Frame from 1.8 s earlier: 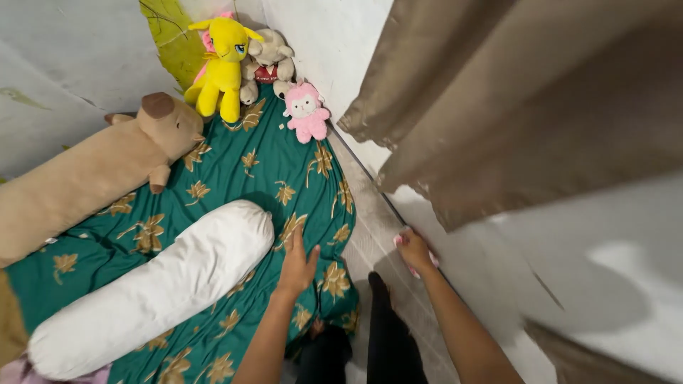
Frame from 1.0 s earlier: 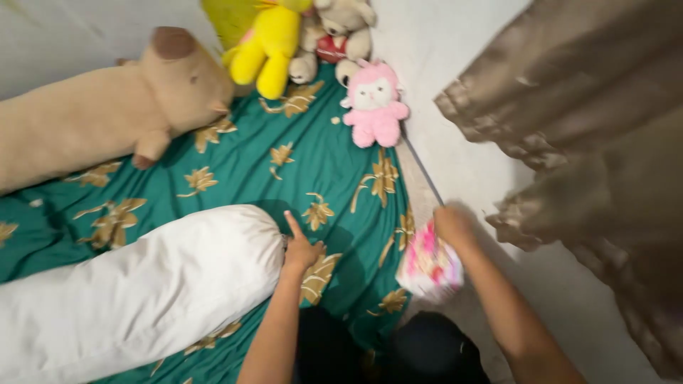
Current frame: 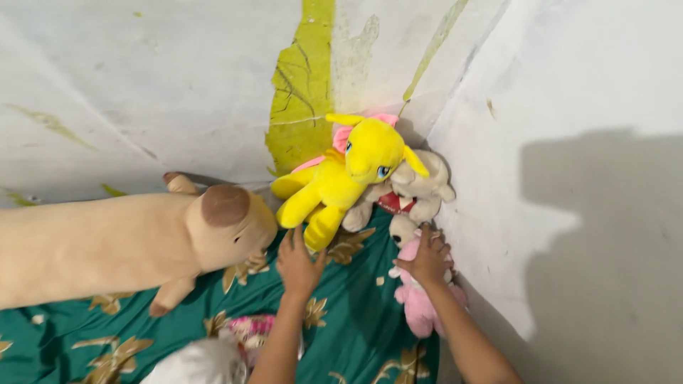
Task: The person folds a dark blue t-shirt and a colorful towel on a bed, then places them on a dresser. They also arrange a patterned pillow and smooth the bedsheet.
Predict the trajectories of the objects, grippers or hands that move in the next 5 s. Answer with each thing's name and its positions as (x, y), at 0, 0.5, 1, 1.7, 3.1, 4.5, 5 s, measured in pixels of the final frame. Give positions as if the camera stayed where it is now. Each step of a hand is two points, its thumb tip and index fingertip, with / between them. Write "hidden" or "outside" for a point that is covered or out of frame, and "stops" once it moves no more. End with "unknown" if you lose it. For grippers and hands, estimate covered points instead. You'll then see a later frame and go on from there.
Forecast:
pink wet wipes pack: (254, 335) (254, 335) (254, 335) (254, 335) (239, 278) (276, 166) (276, 166)
yellow pony plush: (344, 179) (351, 179) (287, 171) outside hidden hidden hidden
beige teddy bear: (406, 195) (418, 187) (369, 168) outside hidden hidden hidden
small pink sheep plush: (424, 288) (424, 272) (398, 270) outside hidden hidden hidden
green floral bedsheet: (213, 325) (213, 325) (213, 325) (213, 325) (213, 325) (273, 189) (290, 174)
left hand: (324, 251)/(295, 224) (371, 218)/(333, 194) (319, 221)/(269, 211) outside (240, 285)/(236, 278) (289, 169)/(269, 149) (284, 171)/(258, 164)
right hand: (395, 264)/(422, 226) (389, 240)/(412, 222) (371, 240)/(390, 223) outside (337, 240)/(363, 223) (324, 168)/(326, 162) (332, 162)/(332, 150)

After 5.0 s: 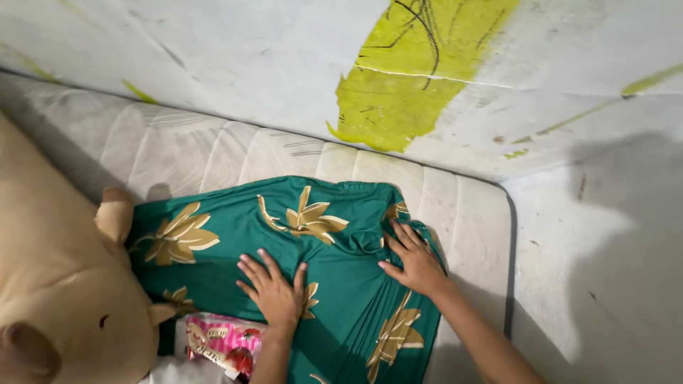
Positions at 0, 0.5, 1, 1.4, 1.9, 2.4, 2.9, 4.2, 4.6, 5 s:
green floral bedsheet: (309, 272) (338, 264) (319, 205) (342, 216) (367, 264) (382, 274) (362, 277) (330, 295) (330, 299) (341, 299)
left hand: (302, 263)/(261, 246) (307, 218)/(316, 222) (415, 168)/(424, 176) (439, 249)/(403, 219) (397, 271)/(356, 233) (408, 287)/(360, 233) (400, 290)/(352, 237) (390, 304)/(372, 277) (379, 247)/(385, 238) (406, 223)/(414, 195)
right hand: (380, 262)/(383, 233) (401, 260)/(399, 231) (403, 274)/(400, 250) (415, 267)/(413, 244) (477, 197)/(483, 180) (424, 348)/(448, 347) (501, 305)/(500, 309) (379, 370)/(382, 336) (421, 289)/(453, 275) (438, 267)/(477, 261)

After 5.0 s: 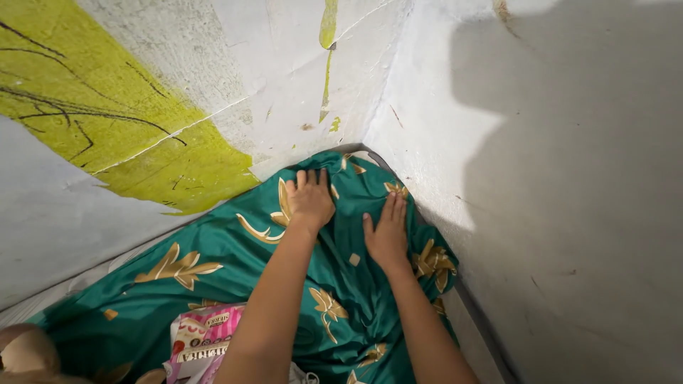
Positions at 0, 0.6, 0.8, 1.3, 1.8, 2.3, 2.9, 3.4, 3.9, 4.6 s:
green floral bedsheet: (309, 288) (305, 248) (304, 236) (323, 217) (350, 219) (350, 209) (343, 213) (335, 219) (317, 208) (315, 214)
left hand: (327, 193)/(322, 168) (343, 161)/(346, 137) (342, 144)/(344, 132) (353, 133)/(351, 132) (365, 137)/(358, 125) (369, 132)/(363, 119) (366, 134)/(362, 130) (370, 139)/(372, 147) (344, 126)/(334, 126) (333, 128)/(314, 111)
right hand: (368, 213)/(397, 192) (374, 192)/(394, 173) (373, 183)/(388, 164) (393, 149)/(393, 158) (411, 144)/(405, 155) (413, 148)/(403, 159) (410, 154)/(400, 166) (401, 149)/(393, 160) (395, 156)/(386, 167) (413, 180)/(404, 189)

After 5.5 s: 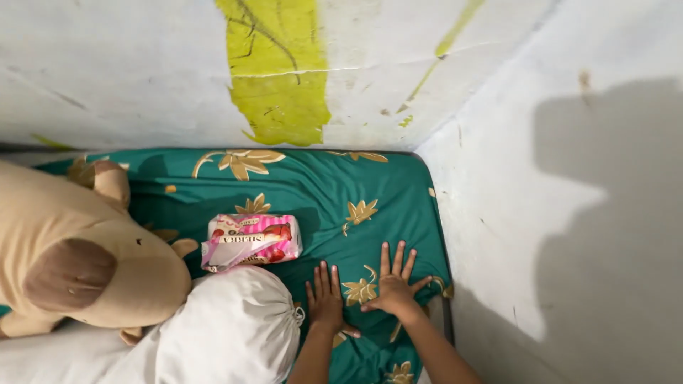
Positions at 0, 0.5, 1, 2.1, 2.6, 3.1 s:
green floral bedsheet: (320, 245) (320, 245) (320, 245) (320, 245) outside outside
left hand: (357, 338)/(329, 266) (351, 321)/(327, 258) (353, 303)/(327, 245) (337, 306)/(319, 256) outside outside
right hand: (360, 311)/(388, 243) (360, 301)/(388, 272) (367, 298)/(387, 279) (329, 381)/(358, 367) outside/(320, 379) outside/(344, 365)

